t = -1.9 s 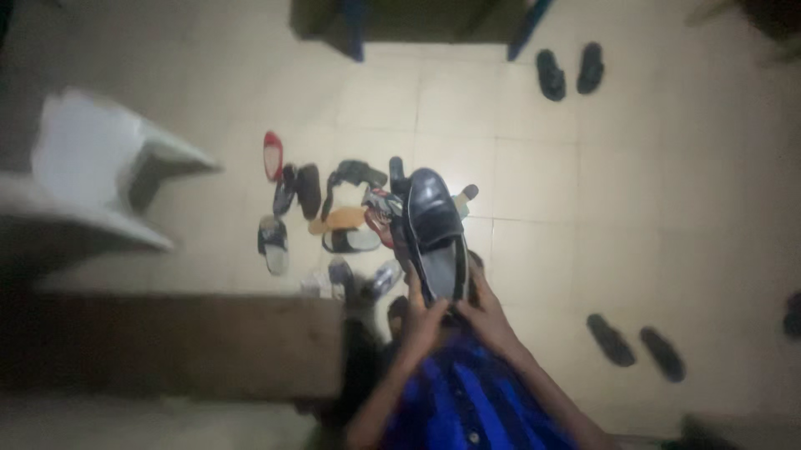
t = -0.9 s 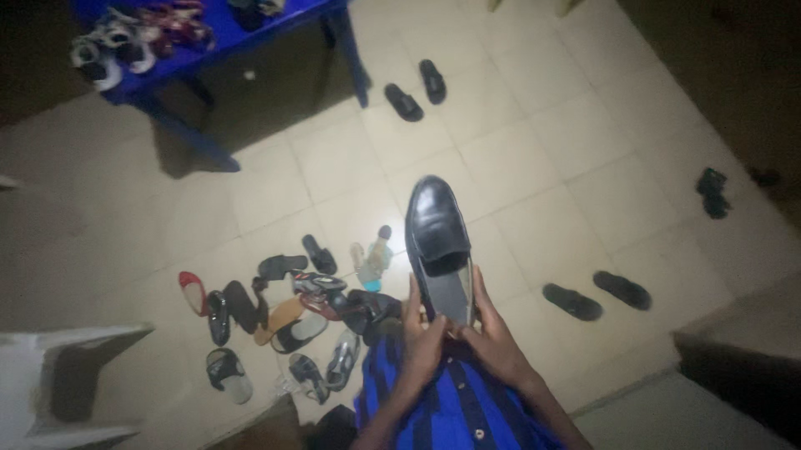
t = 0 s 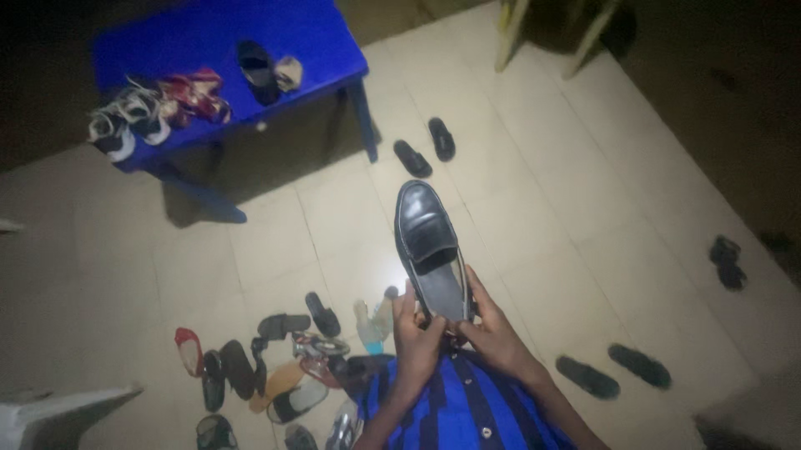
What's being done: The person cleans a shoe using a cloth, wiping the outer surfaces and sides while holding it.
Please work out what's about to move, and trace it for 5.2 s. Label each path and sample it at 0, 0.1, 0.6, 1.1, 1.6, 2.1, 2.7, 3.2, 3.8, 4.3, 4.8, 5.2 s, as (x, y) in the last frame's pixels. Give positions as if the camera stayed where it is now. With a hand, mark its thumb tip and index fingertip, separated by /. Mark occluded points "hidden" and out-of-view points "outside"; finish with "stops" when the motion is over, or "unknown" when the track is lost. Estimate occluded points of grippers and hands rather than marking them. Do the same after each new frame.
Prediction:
black leather loafer: (432, 252) (429, 238) (435, 180) (417, 133) (361, 113) (290, 68) (207, 28) (173, 22) (159, 24) (178, 57) (148, 26) (148, 53)
beige cloth: (288, 72) (288, 72) (288, 72) (288, 72) (288, 72) (288, 72) (288, 72) (288, 72) (288, 72) (232, 86) (222, 113) (205, 131)
left hand: (441, 320)/(410, 279) (442, 306)/(409, 264) (460, 241)/(423, 211) (454, 179)/(414, 168) (357, 142)/(378, 140) (292, 104)/(276, 91) (208, 61)/(193, 38) (171, 70)/(169, 48) (137, 65)/(138, 60) (151, 96)/(154, 98) (117, 55)/(124, 36) (103, 74)/(123, 55)
right hand: (460, 325)/(469, 268) (459, 311)/(467, 254) (480, 233)/(473, 180) (463, 166)/(448, 131) (397, 161)/(390, 118) (314, 110)/(316, 94) (232, 85)/(240, 67) (181, 77)/(203, 54) (179, 69)/(195, 63) (208, 82)/(225, 65) (204, 98)/(222, 86) (185, 115)/(200, 113)

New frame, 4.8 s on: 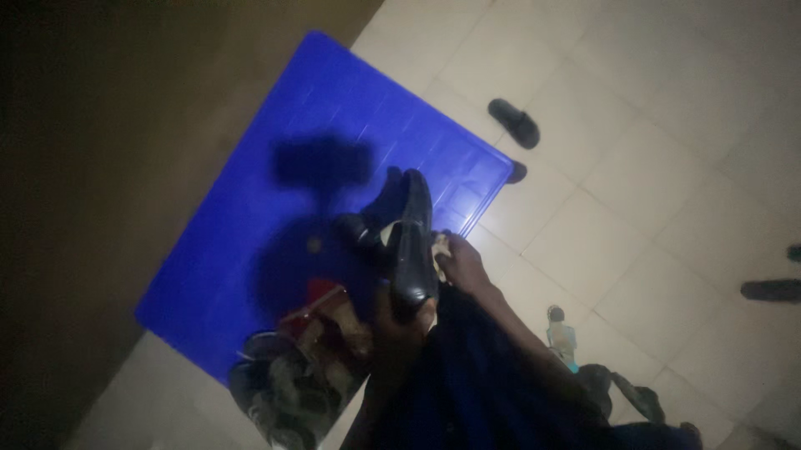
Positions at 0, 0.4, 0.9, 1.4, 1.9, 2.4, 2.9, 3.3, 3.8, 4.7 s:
black leather loafer: (412, 241) (434, 268) (474, 260) (501, 270) (537, 272) (538, 260) (545, 261) (549, 255) (552, 258) (542, 258)
beige cloth: (441, 254) (473, 285) (483, 289) (493, 284) (503, 292) (501, 288) (515, 278) (502, 282) (506, 279) (509, 266)
left hand: (427, 304)/(401, 276) (436, 336)/(406, 296) (455, 343)/(439, 277) (474, 347)/(468, 280) (505, 347)/(507, 288) (504, 336)/(512, 283) (513, 341)/(523, 292) (519, 340)/(525, 286) (522, 335)/(531, 280) (514, 337)/(518, 281)
right hand: (438, 256)/(445, 228) (481, 290)/(481, 274) (485, 312)/(489, 284) (511, 305)/(509, 289) (543, 306)/(540, 296) (538, 306)/(545, 295) (576, 290)/(577, 266) (563, 295)/(555, 278) (557, 295)/(553, 285) (550, 294)/(549, 274)

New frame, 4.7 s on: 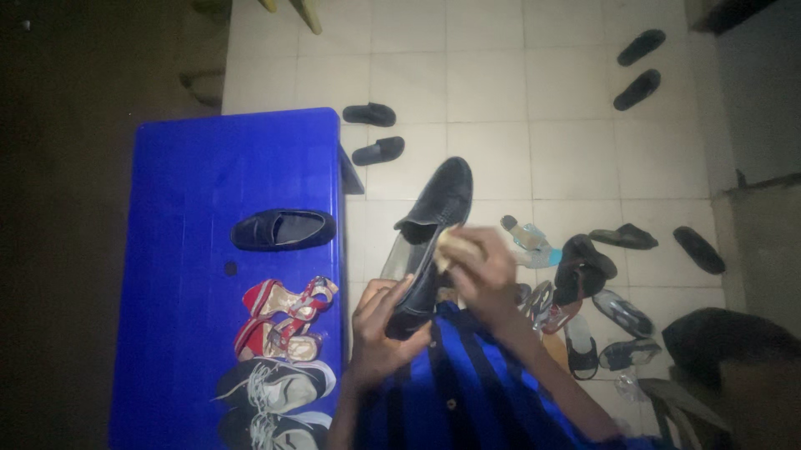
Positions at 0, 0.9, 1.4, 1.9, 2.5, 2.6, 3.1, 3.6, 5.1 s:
black leather loafer: (428, 241) (418, 249) (411, 245) (412, 244) (411, 241) (413, 246) (407, 254) (402, 248) (409, 250)
beige cloth: (453, 249) (434, 279) (432, 273) (425, 284) (427, 278) (441, 246) (433, 271) (438, 250) (441, 282)
left hand: (432, 323)/(410, 272) (427, 319)/(399, 264) (430, 311)/(397, 260) (425, 318)/(412, 264) (429, 320)/(409, 274) (435, 319)/(409, 276) (428, 318)/(400, 269) (423, 312)/(389, 254) (415, 319)/(408, 270)
right hand: (451, 270)/(440, 254) (446, 292)/(432, 284) (440, 277)/(429, 262) (426, 300)/(422, 290) (444, 289)/(428, 275) (445, 261)/(436, 247) (437, 280)/(426, 260) (439, 264)/(429, 248) (442, 290)/(436, 286)

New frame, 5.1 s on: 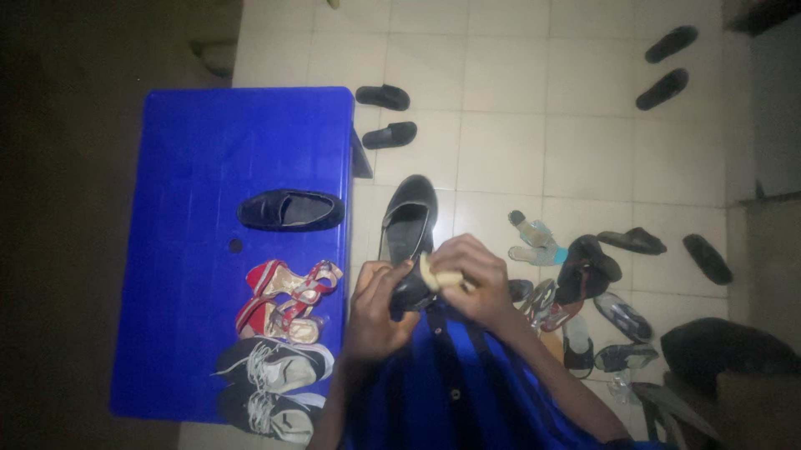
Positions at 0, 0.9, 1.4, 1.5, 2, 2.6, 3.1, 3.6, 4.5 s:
black leather loafer: (409, 240) (393, 250) (390, 287) (384, 292) (374, 320) (377, 316) (380, 318) (374, 321) (381, 333)
beige cloth: (439, 274) (428, 280) (417, 274) (407, 263) (394, 273) (394, 281) (409, 281) (409, 278) (425, 298)
left hand: (412, 309)/(407, 261) (411, 312)/(393, 256) (429, 312)/(381, 287) (431, 309)/(376, 286) (419, 316)/(367, 308) (418, 337)/(380, 332) (423, 336)/(387, 341) (421, 331)/(374, 350) (429, 347)/(386, 368)
right hand: (440, 282)/(434, 277) (440, 285)/(423, 278) (427, 285)/(406, 277) (417, 277)/(397, 270) (402, 279)/(381, 279) (406, 284)/(388, 288) (425, 278)/(403, 286) (418, 277)/(401, 284) (432, 287)/(412, 297)

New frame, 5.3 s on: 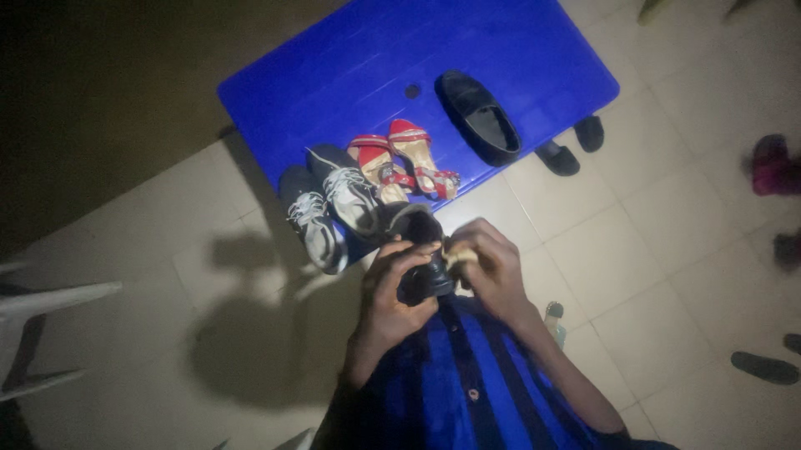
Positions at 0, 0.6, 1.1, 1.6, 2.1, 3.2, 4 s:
beige cloth: (458, 259) (451, 262) (453, 261) (457, 263) (453, 276) (470, 263) (463, 253)
left hand: (433, 291)/(423, 260) (432, 288)/(426, 255) (430, 287)/(426, 255) (428, 286)/(430, 247) (435, 286)/(415, 225) (445, 281)/(427, 241) (452, 281)/(439, 234)
right hand: (461, 269)/(454, 256) (450, 272)/(442, 271) (456, 261)/(449, 242) (455, 277)/(447, 271) (448, 293)/(442, 283) (471, 258)/(458, 242) (452, 271)/(457, 246)

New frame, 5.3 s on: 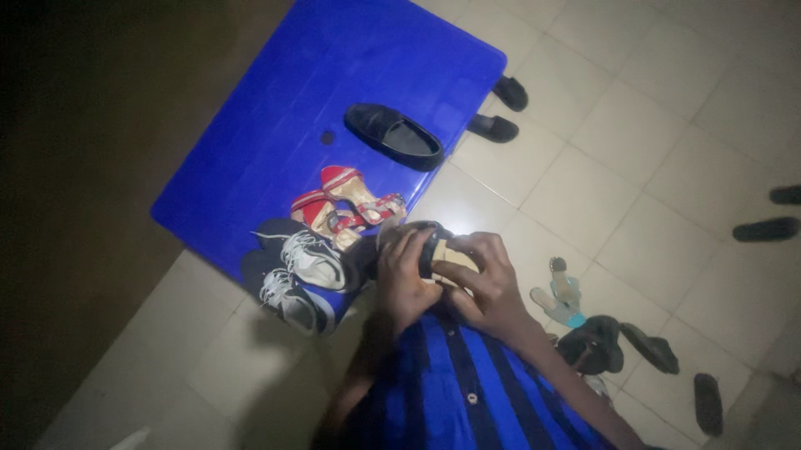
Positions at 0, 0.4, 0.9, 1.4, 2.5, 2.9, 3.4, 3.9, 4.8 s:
black leather loafer: (403, 247) (406, 251) (399, 250) (400, 254) (400, 256) (384, 248) (392, 251) (406, 256) (405, 266)
beige cloth: (452, 261) (458, 260) (451, 260) (447, 263) (460, 260) (444, 270) (450, 281) (487, 281) (474, 258)
left hand: (444, 277)/(432, 227) (445, 280)/(430, 229) (442, 283)/(428, 239) (446, 283)/(423, 239) (442, 295)/(435, 248) (432, 297)/(433, 251) (438, 306)/(436, 261) (440, 312)/(438, 258) (425, 295)/(412, 252)
right hand: (452, 284)/(440, 259) (451, 271)/(445, 252) (453, 263)/(444, 244) (446, 274)/(435, 252) (454, 262)/(449, 239) (432, 290)/(431, 241) (435, 297)/(431, 267) (467, 291)/(480, 284) (474, 273)/(474, 256)

